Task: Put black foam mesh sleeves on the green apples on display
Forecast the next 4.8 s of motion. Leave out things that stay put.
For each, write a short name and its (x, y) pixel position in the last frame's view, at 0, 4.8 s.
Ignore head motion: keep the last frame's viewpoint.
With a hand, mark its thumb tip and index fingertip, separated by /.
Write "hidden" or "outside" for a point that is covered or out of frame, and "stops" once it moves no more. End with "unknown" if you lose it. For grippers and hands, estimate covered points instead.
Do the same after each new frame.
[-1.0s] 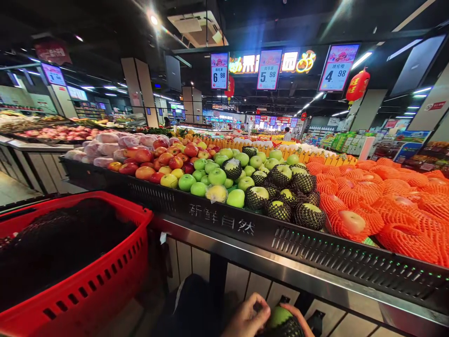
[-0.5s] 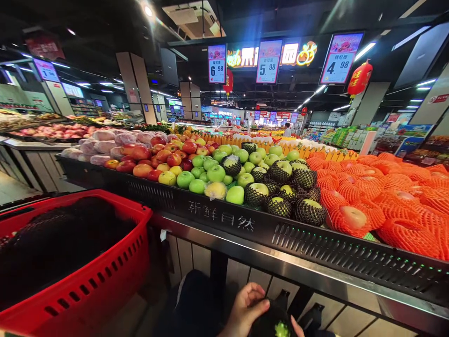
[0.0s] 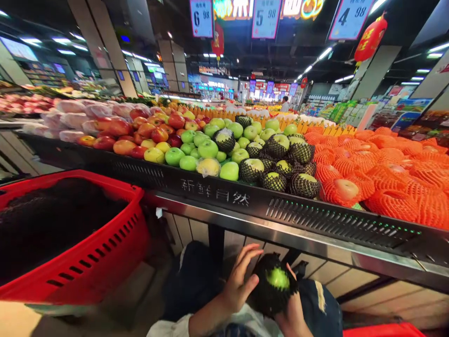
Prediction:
green apple: (275, 282) (284, 211)
black foam mesh sleeve: (268, 288) (283, 210)
green apple: (229, 171) (147, 234)
left hand: (258, 273)/(264, 254) (147, 251)/(118, 240)
right hand: (287, 267)/(266, 266) (295, 202)/(285, 194)

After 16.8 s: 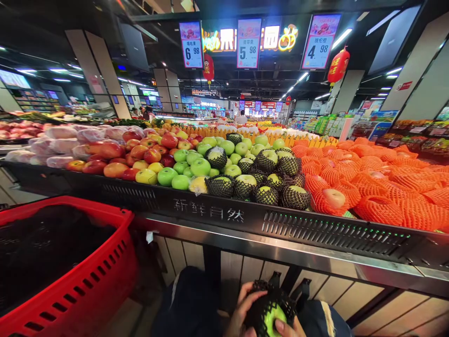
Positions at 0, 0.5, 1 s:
green apple: (272, 317) (269, 320) (260, 307)
left hand: (255, 314)/(266, 296) (261, 317)/(263, 299) (258, 315)/(250, 285)

